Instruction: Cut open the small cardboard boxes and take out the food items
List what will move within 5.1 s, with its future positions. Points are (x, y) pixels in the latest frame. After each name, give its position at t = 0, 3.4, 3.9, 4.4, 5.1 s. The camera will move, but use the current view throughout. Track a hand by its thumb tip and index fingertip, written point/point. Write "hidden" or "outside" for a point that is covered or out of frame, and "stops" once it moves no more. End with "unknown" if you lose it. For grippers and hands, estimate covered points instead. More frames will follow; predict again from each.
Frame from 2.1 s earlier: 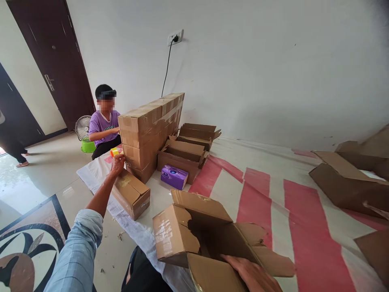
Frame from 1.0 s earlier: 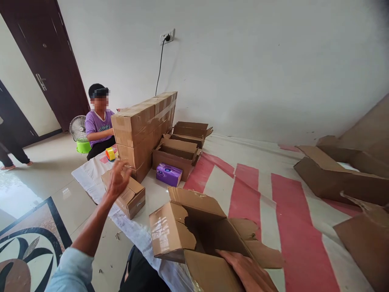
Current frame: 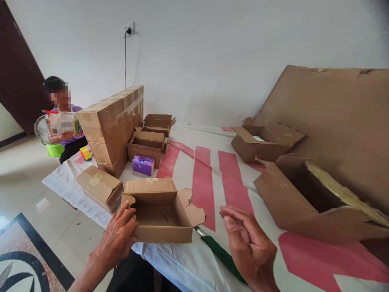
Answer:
open small cardboard box: (158, 213) (180, 203) stops
red and clear bag of rice crackers: hidden (75, 157) (80, 165) (68, 169) (81, 197)
left hand: (132, 239)/(142, 229) (57, 158)/(56, 159) (63, 176)/(61, 170) (47, 183)/(47, 174) (59, 186)/(67, 180)

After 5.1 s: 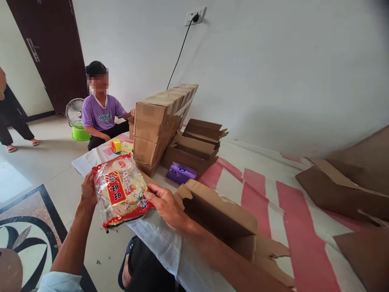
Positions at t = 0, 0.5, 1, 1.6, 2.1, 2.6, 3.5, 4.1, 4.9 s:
red and clear bag of rice crackers: (121, 191) (140, 201) (188, 222) (219, 228) (252, 235) (263, 258) (249, 259) (200, 224) (135, 186)
left hand: (97, 172)/(104, 167) (127, 195)/(123, 184) (168, 201)/(164, 194) (190, 198)/(178, 201) (220, 202)/(210, 187) (245, 214)/(205, 179) (190, 208)/(179, 207) (166, 186)/(160, 191) (112, 164)/(124, 166)
right hand: (140, 192)/(133, 188) (165, 208)/(154, 199) (206, 214)/(187, 204) (239, 226)/(220, 215) (267, 226)/(237, 225) (362, 241)/(274, 215) (250, 216)/(255, 239) (210, 196)/(209, 211) (136, 162)/(137, 165)

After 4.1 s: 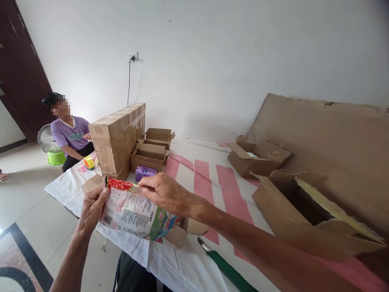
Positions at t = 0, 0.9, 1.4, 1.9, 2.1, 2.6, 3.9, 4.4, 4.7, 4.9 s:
red and clear bag of rice crackers: (137, 211) (95, 196) (62, 183) (52, 184) (48, 185) (63, 190) (70, 197) (68, 199) (70, 198) (68, 200)
small taped cardboard box: (93, 184) (93, 184) (93, 184) (98, 199) (102, 204) (101, 203) (95, 200) stops
left hand: (110, 188)/(113, 194) (74, 181)/(85, 180) (46, 171)/(57, 170) unknown
right hand: (140, 189)/(141, 199) (95, 175)/(97, 178) (75, 170)/(76, 161) (104, 209)/(101, 183) (108, 214)/(104, 191) (101, 203)/(97, 187) (86, 183)/(74, 182) (82, 180)/(75, 185) (77, 179)/(73, 175) (81, 192)/(78, 186)

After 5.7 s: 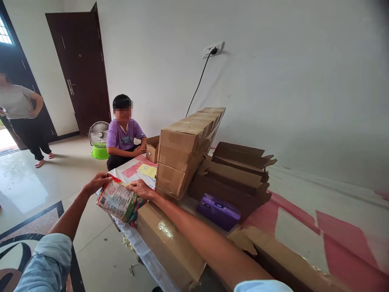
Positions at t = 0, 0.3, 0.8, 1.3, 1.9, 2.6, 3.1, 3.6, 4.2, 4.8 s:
red and clear bag of rice crackers: (119, 200) (121, 198) (123, 198) (118, 205) (121, 218) (122, 214) (120, 201) (173, 227) (206, 262) (209, 266)
left hand: (114, 179)/(113, 181) (117, 172)/(113, 178) (119, 169)/(120, 173) (110, 178)/(105, 187) (110, 190)/(106, 198) (116, 187)/(110, 192) (109, 179)/(104, 185) unknown
right hand: (122, 188)/(128, 193) (124, 187)/(129, 191) (128, 185)/(130, 186) (124, 195)/(130, 198) (129, 211)/(136, 210) (128, 202)/(134, 202) (133, 196)/(133, 190) (214, 211)/(208, 203) (208, 212)/(203, 212) (164, 201)/(160, 200)

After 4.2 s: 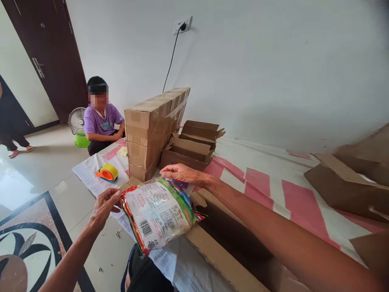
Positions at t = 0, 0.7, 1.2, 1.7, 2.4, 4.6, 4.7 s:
orange tape dispenser with yellow tape: (108, 173) (108, 175) (109, 176) (108, 176) (106, 166) (113, 181) (111, 182)
left hand: (121, 191)/(121, 195) (116, 183)/(106, 176) (103, 182)/(100, 175) (110, 183)/(107, 181) (105, 178)/(103, 167) (106, 205)/(106, 182) (100, 204)/(103, 182)
right hand: (158, 177)/(160, 179) (132, 176)/(129, 175) (109, 182)/(114, 175) (112, 182)/(113, 176) (117, 170)/(111, 161) (126, 184)/(122, 176) (125, 184)/(122, 177)

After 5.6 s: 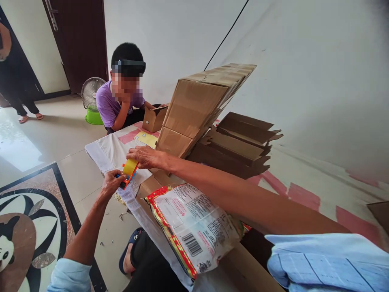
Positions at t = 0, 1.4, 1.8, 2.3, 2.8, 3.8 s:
left hand: (128, 175)/(124, 178) (130, 184)/(120, 166) (132, 179)/(124, 165) (122, 180)/(122, 173) (127, 180)/(125, 179) (123, 174)/(123, 173)
right hand: (137, 164)/(131, 163) (145, 172)/(140, 167) (147, 175)/(142, 171) (142, 177)/(135, 170) (142, 180)/(135, 175) (141, 177)/(138, 171)

